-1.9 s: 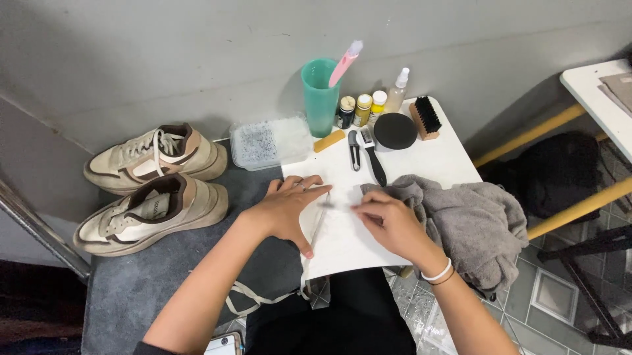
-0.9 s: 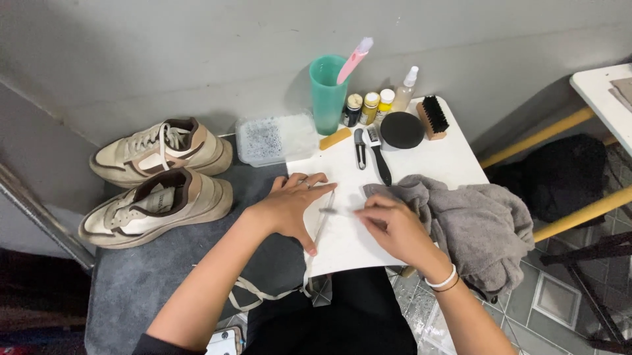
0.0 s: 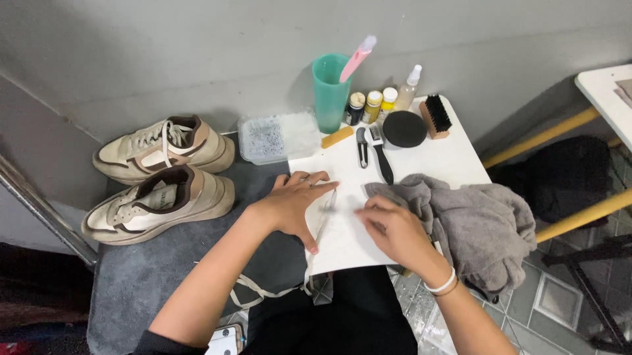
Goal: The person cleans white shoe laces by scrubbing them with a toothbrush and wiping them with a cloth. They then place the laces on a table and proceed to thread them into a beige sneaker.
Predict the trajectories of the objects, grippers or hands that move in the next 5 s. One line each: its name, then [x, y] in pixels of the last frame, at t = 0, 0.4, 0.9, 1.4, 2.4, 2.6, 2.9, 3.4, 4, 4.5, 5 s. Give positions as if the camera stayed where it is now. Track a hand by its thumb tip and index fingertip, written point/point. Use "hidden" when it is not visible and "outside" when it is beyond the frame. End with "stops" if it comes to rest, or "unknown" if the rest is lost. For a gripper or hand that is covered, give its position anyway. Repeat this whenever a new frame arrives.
clear toothbrush: [357, 212] [356, 216] [349, 226] [350, 222] [350, 227] [357, 215] [354, 215] [364, 200] [362, 200] [349, 231] [362, 220]
right hand: [366, 222]/[355, 221] [363, 225]/[354, 225] [359, 233]/[349, 234] [360, 233]/[351, 234] [360, 235]/[354, 240] [364, 228]/[359, 229] [364, 229]/[359, 235] [373, 211]/[368, 216] [369, 210]/[365, 214] [360, 240]/[354, 245] [367, 232]/[361, 234]

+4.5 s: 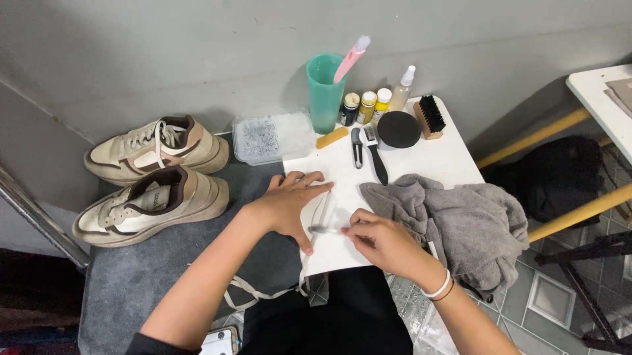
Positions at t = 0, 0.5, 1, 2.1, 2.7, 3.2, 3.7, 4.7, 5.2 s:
clear toothbrush: [344, 231] [357, 219] [357, 204] [353, 209] [315, 155] [335, 168] [333, 189] [339, 185] [346, 174]
white shoelace: [299, 287] [300, 285] [300, 285] [299, 285] [301, 280] [299, 283] [306, 254] [308, 254] [304, 270]
left hand: [310, 259]/[327, 187] [312, 259]/[327, 186] [312, 259]/[327, 187] [311, 259]/[328, 186] [314, 258]/[308, 185] [309, 258]/[304, 185] [311, 265]/[305, 255] [308, 263]/[303, 266] [303, 250]/[305, 241]
right hand: [355, 239]/[349, 245] [362, 232]/[356, 233] [366, 214]/[357, 212] [363, 219]/[354, 215] [327, 170]/[313, 154] [346, 187]/[333, 171] [338, 192]/[328, 191] [344, 192]/[345, 198] [353, 185]/[344, 171]

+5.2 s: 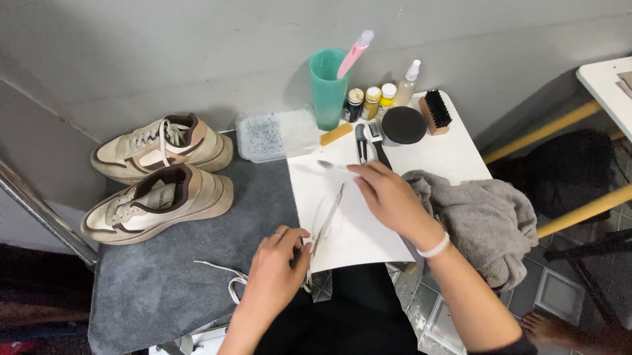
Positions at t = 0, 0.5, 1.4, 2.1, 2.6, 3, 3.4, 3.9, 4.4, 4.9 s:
clear toothbrush: [351, 170] [361, 210] [355, 222] [360, 201] [341, 221] [349, 217] [360, 218] [363, 225] [352, 220] [307, 160]
left hand: [308, 246]/[310, 237] [323, 234]/[334, 204] [321, 243]/[337, 192] [325, 240]/[318, 209] [316, 268]/[313, 254] [315, 268]/[312, 254] [313, 265]/[311, 252] stops
right hand: [358, 181]/[348, 167] [369, 219]/[359, 217] [364, 235]/[357, 237] [367, 215]/[357, 201] [350, 231]/[337, 225] [357, 228]/[342, 218] [367, 233]/[357, 218] [371, 239]/[361, 224] [358, 235]/[347, 220] [315, 173]/[306, 152]

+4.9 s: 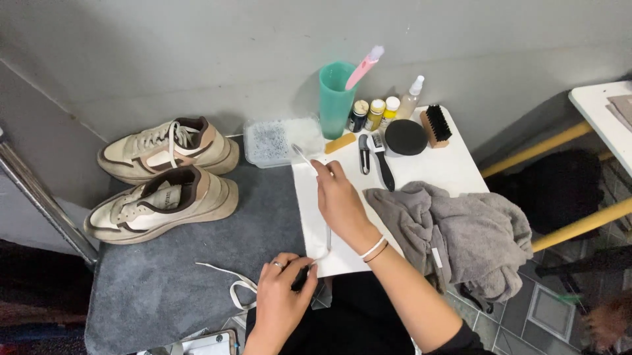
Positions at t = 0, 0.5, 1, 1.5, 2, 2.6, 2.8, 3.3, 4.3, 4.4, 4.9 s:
clear toothbrush: [314, 168] [323, 181] [309, 184] [298, 188] [291, 185] [266, 191] stops
grey cloth: [464, 235] [464, 235] [464, 235] [464, 235] [464, 235] [464, 235] [464, 235] [467, 234] [452, 236] [456, 236] [446, 237]
left hand: [314, 268]/[311, 258] [313, 268]/[310, 259] [312, 268]/[310, 260] [313, 269]/[311, 261] [311, 270]/[311, 261] [311, 269]/[310, 260] [311, 269]/[311, 259] [312, 263]/[312, 248] [320, 272]/[337, 211] [319, 274]/[330, 212] [319, 270]/[320, 194]
right hand: [319, 181]/[311, 160] [332, 198]/[321, 177] [316, 201]/[308, 182] [304, 200]/[295, 182] [296, 194]/[286, 179] [267, 187]/[261, 185] [264, 192]/[263, 185] [373, 212]/[377, 195] [346, 258]/[330, 249] [358, 232]/[350, 227] [326, 255]/[319, 254]

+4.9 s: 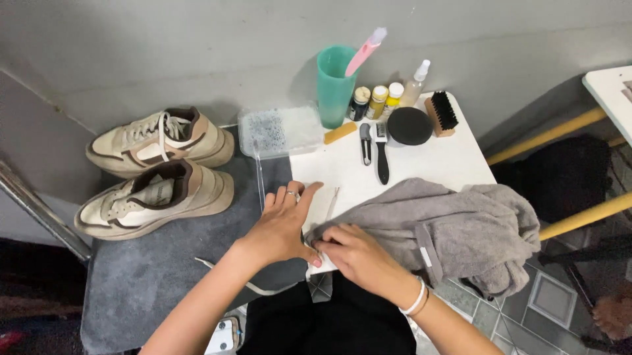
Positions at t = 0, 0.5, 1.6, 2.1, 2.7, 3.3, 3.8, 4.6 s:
white shoelace: [309, 270] [309, 273] [309, 272] [309, 272] [303, 278] [305, 300] [325, 312] [291, 256]
grey cloth: [449, 230] [461, 227] [468, 226] [461, 225] [468, 231] stops
left hand: [317, 266]/[317, 187] [316, 269]/[307, 192] [318, 266]/[296, 195] [319, 267]/[295, 201] [293, 273]/[286, 266] [284, 312]/[284, 308] [345, 329]/[345, 314] [268, 267]/[283, 260]
right hand: [324, 251]/[317, 250] [333, 201]/[327, 201] [351, 178]/[342, 174] [342, 201]/[333, 196] [334, 295]/[325, 292] [307, 307]/[300, 312] [325, 274]/[308, 249] [375, 242]/[397, 247]

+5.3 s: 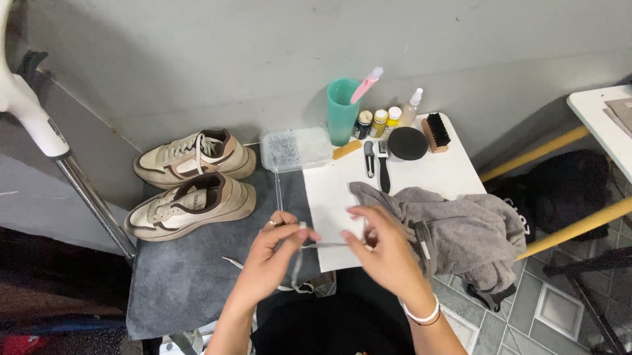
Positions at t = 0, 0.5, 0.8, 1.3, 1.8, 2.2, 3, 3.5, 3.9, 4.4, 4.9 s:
white shoelace: [304, 243] [325, 214] [323, 212] [357, 213] [368, 218] [365, 220] [348, 179] [334, 151] [334, 141] [340, 131] [340, 117]
left hand: [304, 232]/[319, 236] [320, 228]/[320, 245] [319, 221]/[330, 224] [357, 223]/[346, 236] [358, 221]/[365, 214] [356, 217]/[355, 220] [350, 194]/[351, 155] [342, 110]/[352, 86] [324, 88]/[340, 49] [358, 110]/[357, 69] [351, 83]/[355, 9]
right hand: [346, 237]/[346, 211] [350, 206]/[336, 200] [354, 214]/[340, 209] [371, 203]/[356, 197] [383, 226]/[377, 206] [377, 232]/[377, 210] [356, 166]/[350, 140] [369, 52]/[356, 29] [345, 81]/[366, 49] [371, 41]/[348, 8] outside

